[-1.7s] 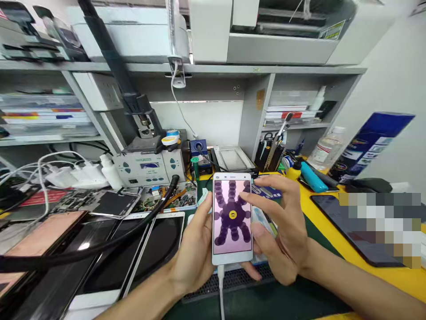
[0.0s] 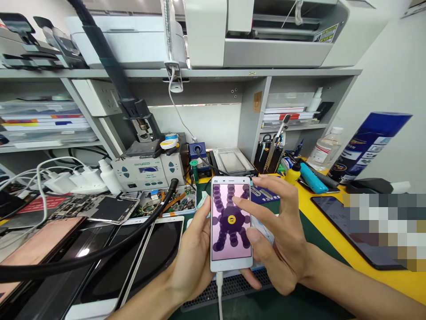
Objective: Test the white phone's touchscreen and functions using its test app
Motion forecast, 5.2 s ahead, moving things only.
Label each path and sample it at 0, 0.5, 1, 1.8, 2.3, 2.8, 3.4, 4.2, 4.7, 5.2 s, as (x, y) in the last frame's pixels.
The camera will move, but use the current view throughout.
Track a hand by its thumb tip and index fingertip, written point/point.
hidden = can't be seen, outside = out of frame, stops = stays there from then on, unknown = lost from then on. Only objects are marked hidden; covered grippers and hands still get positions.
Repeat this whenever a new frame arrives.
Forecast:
right hand: (257, 235)/(240, 203) (264, 233)/(247, 206) (257, 238)/(239, 206) (258, 242)/(239, 217) (261, 241)/(243, 219) (261, 242)/(242, 219) (261, 244)/(242, 220) (262, 245)/(243, 221) (262, 245)/(244, 223) (260, 241)/(240, 213)

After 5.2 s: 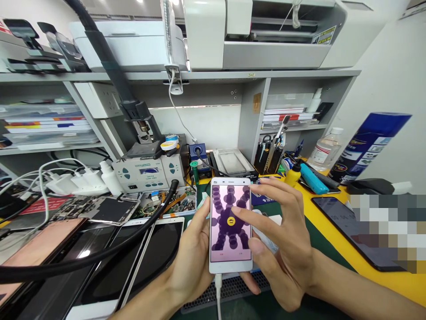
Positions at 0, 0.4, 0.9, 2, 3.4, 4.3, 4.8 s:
left hand: (214, 199)/(238, 202) (214, 201)/(239, 201) (214, 201)/(240, 203) (214, 201)/(244, 205) stops
right hand: (260, 242)/(240, 214) (258, 244)/(240, 213) (266, 244)/(245, 218) (264, 235)/(250, 196) (261, 236)/(245, 197) (260, 235)/(244, 197) (270, 239)/(255, 203)

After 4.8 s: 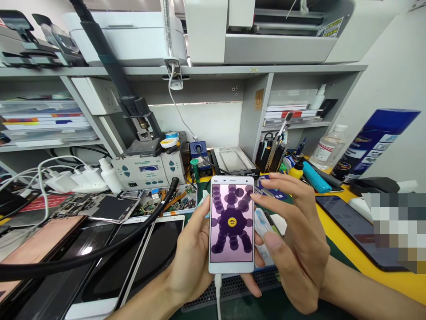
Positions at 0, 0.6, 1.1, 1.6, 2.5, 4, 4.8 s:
right hand: (273, 238)/(257, 202) (269, 242)/(249, 208) (263, 242)/(242, 206) (274, 240)/(251, 215) (271, 241)/(249, 216) (273, 247)/(249, 227) (268, 245)/(244, 219)

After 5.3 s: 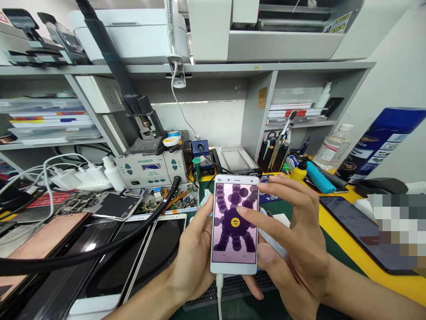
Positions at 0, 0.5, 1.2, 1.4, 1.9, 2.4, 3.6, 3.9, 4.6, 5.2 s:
left hand: (216, 197)/(241, 199) (217, 198)/(244, 201) (216, 198)/(247, 202) (216, 198)/(249, 202) (218, 197)/(251, 202) (217, 198)/(248, 201) (217, 197)/(245, 201) (217, 198)/(248, 203) stops
right hand: (270, 245)/(246, 215) (263, 245)/(242, 204) (274, 242)/(251, 210) (274, 241)/(251, 210) (265, 239)/(243, 204) (275, 240)/(255, 209) (268, 242)/(247, 205) (278, 237)/(259, 213) (282, 239)/(263, 216) (265, 242)/(243, 204)

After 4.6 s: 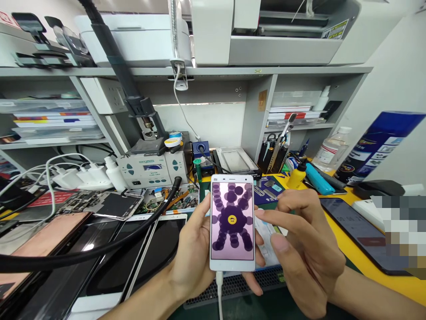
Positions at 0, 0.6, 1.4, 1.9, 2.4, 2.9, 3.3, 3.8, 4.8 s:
left hand: (215, 198)/(249, 204) (219, 198)/(249, 202) (220, 197)/(250, 200) (220, 199)/(247, 203) (219, 197)/(248, 202) (219, 196)/(240, 199) (218, 198)/(247, 203) (218, 197)/(245, 202) (216, 198)/(249, 203)
right hand: (281, 238)/(263, 216) (265, 241)/(243, 203) (264, 241)/(244, 202) (261, 240)/(241, 203) (265, 241)/(244, 204) (268, 240)/(248, 204) (271, 236)/(252, 205) (273, 236)/(253, 203) (277, 236)/(265, 206)

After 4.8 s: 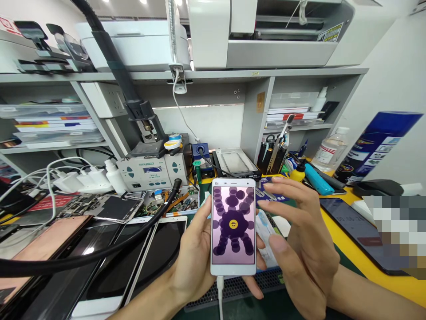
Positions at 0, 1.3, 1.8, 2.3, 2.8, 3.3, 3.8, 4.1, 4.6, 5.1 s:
white smartphone: (234, 226) (226, 220) stops
left hand: (215, 199)/(249, 204) (209, 194)/(248, 198) (213, 199)/(246, 202) (210, 196)/(245, 202) (211, 194)/(244, 200) (211, 196)/(250, 211) (216, 199)/(233, 195) stops
right hand: (276, 237)/(263, 207) (255, 212)/(249, 204) (244, 208)/(244, 209) (240, 213)/(235, 212) (246, 226)/(250, 221) (264, 217)/(253, 212) (257, 249)/(232, 227) (254, 250)/(229, 228) (249, 259)/(225, 234) (252, 258)/(228, 235)

